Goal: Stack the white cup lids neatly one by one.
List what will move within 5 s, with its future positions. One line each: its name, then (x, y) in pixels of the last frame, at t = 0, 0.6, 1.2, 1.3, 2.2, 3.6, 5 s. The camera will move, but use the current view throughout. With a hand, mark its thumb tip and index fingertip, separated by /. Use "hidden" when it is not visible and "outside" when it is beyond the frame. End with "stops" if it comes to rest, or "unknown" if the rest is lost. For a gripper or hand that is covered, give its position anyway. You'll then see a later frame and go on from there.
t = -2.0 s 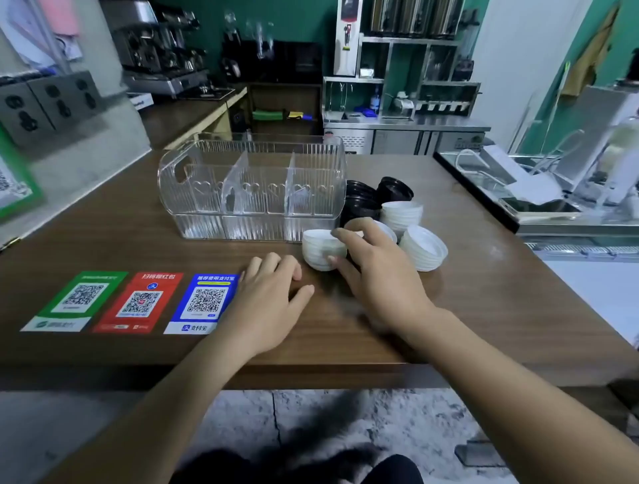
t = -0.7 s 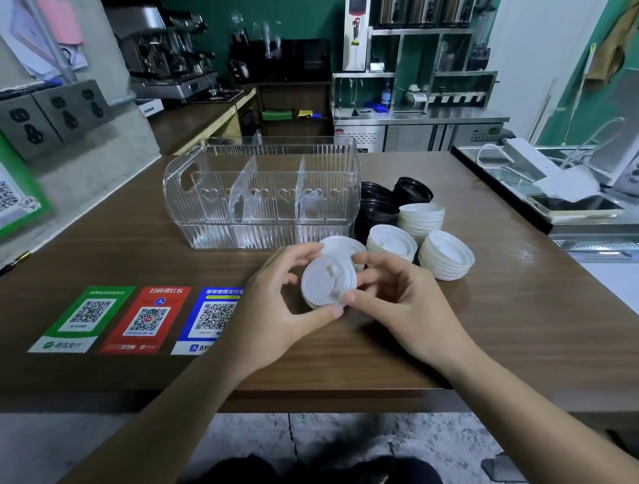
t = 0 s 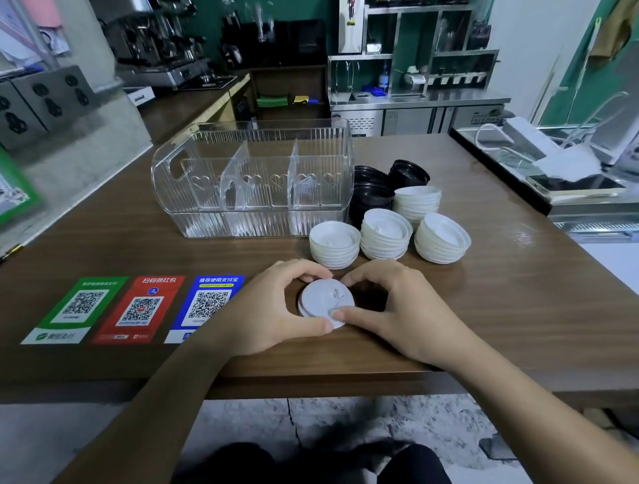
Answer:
white cup lid: (334, 237) (327, 233) (330, 226) (332, 219) (320, 259) (324, 293) (328, 301)
white cup lid: hidden hidden hidden (331, 243) (331, 243) (331, 243) (323, 226)
left hand: (333, 326)/(333, 277) (336, 325)/(329, 268) (324, 284)/(320, 260) (315, 275)/(312, 250) (315, 291)/(304, 239) (326, 321)/(325, 275) (321, 295)/(319, 269)
right hand: (337, 314)/(341, 290) (325, 253)/(327, 244) (338, 240)/(339, 242) (339, 234)/(340, 236) (340, 273)/(339, 234) (341, 285)/(351, 272) (334, 243)/(332, 245)

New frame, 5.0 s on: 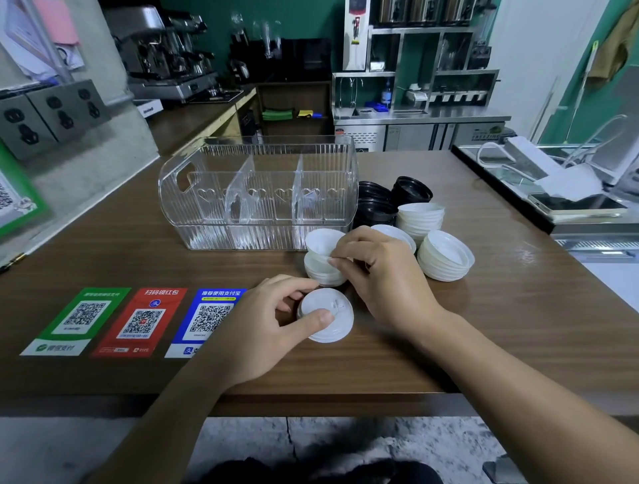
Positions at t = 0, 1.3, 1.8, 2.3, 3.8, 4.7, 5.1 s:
white cup lid: (326, 242) (323, 287) (332, 303) (331, 310) (326, 313) stops
white cup lid: (323, 265) (323, 265) (323, 265) (323, 265) (327, 258) (331, 253) (330, 248)
left hand: (324, 312)/(322, 285) (316, 318)/(311, 256) (319, 321)/(322, 277) (322, 326)/(322, 282) (324, 338)/(321, 286) (326, 312)/(316, 267) (328, 294)/(307, 218)
right hand: (337, 259)/(335, 261) (337, 306)/(339, 255) (339, 317)/(341, 289) (340, 323)/(339, 298) (336, 281)/(336, 276) (347, 258)/(348, 263) (358, 239)/(356, 262)

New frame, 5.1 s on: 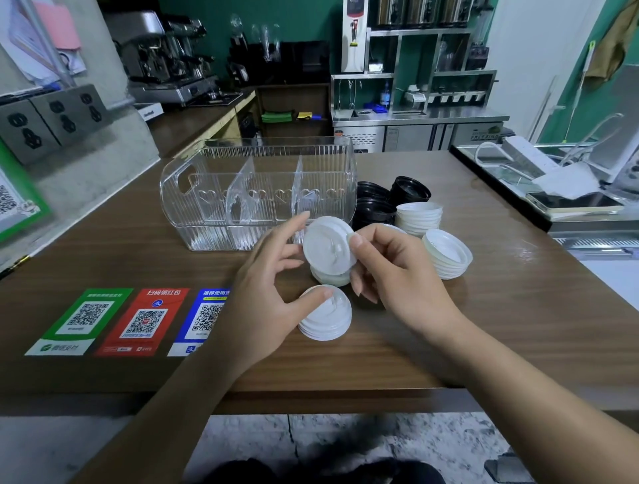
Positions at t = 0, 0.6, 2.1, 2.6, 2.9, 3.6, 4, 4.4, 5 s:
white cup lid: (329, 247) (324, 273) (323, 302) (322, 305) (322, 305) (322, 305) (322, 305) (322, 305) hidden
white cup lid: (330, 276) (330, 276) (330, 276) (328, 262) (332, 262) (335, 252) (334, 256) (320, 271) (326, 288)
left hand: (328, 292)/(306, 217) (323, 299)/(309, 250) (325, 323)/(318, 294) (322, 322)/(320, 289) (322, 322)/(320, 288) (324, 320)/(319, 275) (318, 304)/(295, 233) (320, 310)/(301, 238) (326, 321)/(313, 272)
right hand: (357, 237)/(355, 260) (346, 287)/(344, 252) (340, 316)/(331, 292) (341, 283)/(339, 278) (344, 284)/(345, 279) (355, 257)/(352, 268) (367, 245)/(358, 268) (350, 258)/(340, 276) (344, 305)/(341, 271)

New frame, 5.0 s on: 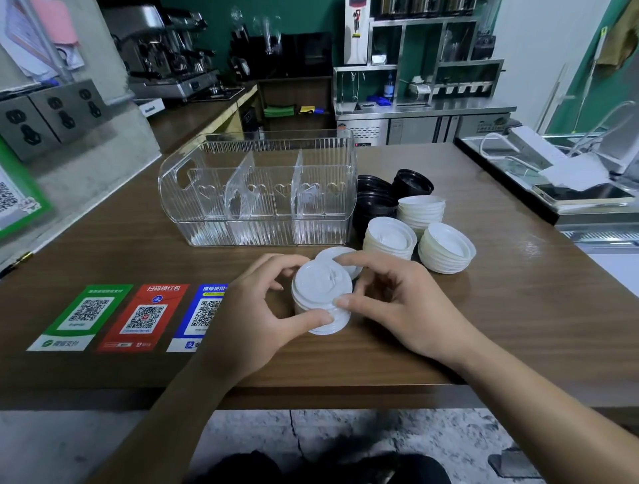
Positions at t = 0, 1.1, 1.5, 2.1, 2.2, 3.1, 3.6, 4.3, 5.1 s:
white cup lid: (323, 283) (321, 297) (318, 297) (318, 297) (318, 297) (318, 297) hidden hidden hidden
white cup lid: (339, 258) (339, 258) (337, 263) (338, 255) (340, 247) (315, 262) (322, 282) (320, 290) (323, 281)
left hand: (326, 317)/(311, 267) (327, 333)/(316, 286) (324, 327)/(316, 281) (323, 325)/(312, 281) (328, 325)/(315, 276) (326, 290)/(305, 236) (326, 305)/(313, 254) (324, 317)/(318, 270) (329, 308)/(319, 262)
right hand: (344, 301)/(340, 266) (337, 312)/(338, 281) (353, 285)/(351, 268) (350, 265)/(350, 268) (355, 253)/(354, 262) (341, 284)/(341, 238) (340, 298)/(337, 264) (337, 305)/(334, 273) (337, 294)/(334, 265)

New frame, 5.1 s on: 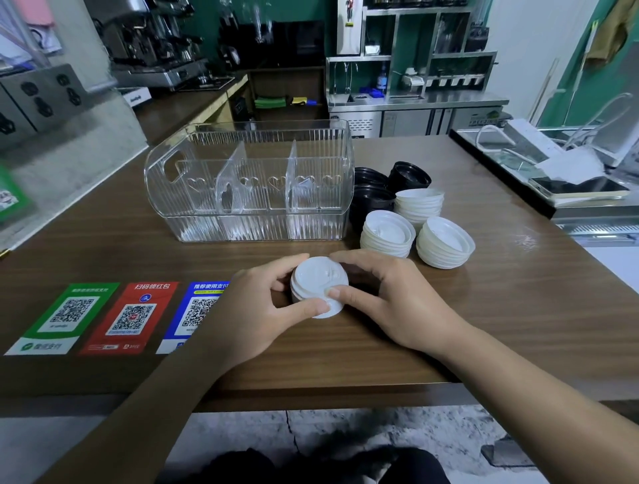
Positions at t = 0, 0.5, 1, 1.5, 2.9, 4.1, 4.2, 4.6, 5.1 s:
white cup lid: (321, 278) (321, 251) (330, 245) (330, 245) (330, 245) hidden hidden hidden hidden
white cup lid: (389, 228) (389, 228) (386, 221) (383, 224) (328, 232) (325, 251) stops
left hand: (327, 306)/(315, 258) (325, 275)/(320, 239) (342, 271)/(332, 230) (339, 277)/(329, 238) (333, 270)/(317, 206) (332, 281)/(322, 229) (330, 286)/(320, 230) (334, 296)/(324, 232) (333, 294)/(325, 233)
right hand: (335, 291)/(331, 260) (358, 244)/(363, 231) (373, 235)/(383, 242) (371, 253)/(392, 249) (358, 232)/(351, 245) (337, 262)/(334, 234) (337, 263)/(335, 235) (329, 264)/(328, 236) (327, 263)/(326, 244)

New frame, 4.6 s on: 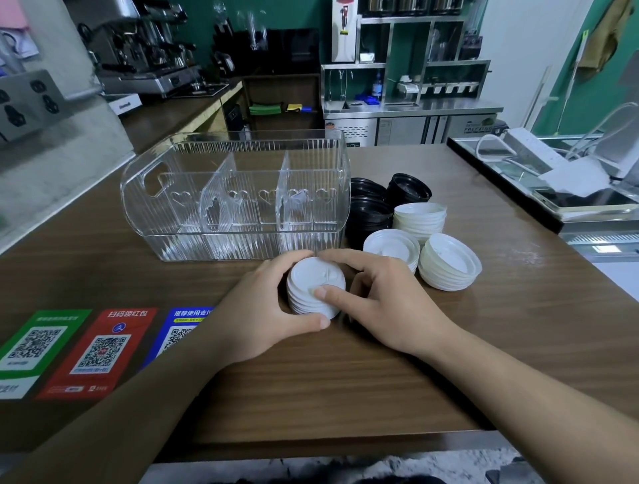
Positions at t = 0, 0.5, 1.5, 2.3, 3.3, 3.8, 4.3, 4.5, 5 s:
white cup lid: (391, 247) (391, 247) (380, 249) (342, 245) (328, 271) (322, 284) (322, 289) (321, 282) (321, 282)
left hand: (329, 326)/(318, 253) (328, 323)/(319, 254) (326, 301)/(316, 257) (333, 296)/(308, 224) (332, 326)/(310, 231) (329, 331)/(317, 236) (323, 335)/(322, 258) (325, 328)/(324, 266) (331, 300)/(316, 245)
right hand: (323, 291)/(322, 258) (321, 289)/(321, 267) (382, 273)/(388, 274) (359, 256)/(364, 266) (335, 287)/(340, 252) (330, 298)/(326, 269) (325, 306)/(318, 274) (347, 274)/(348, 249) (379, 268)/(385, 278)

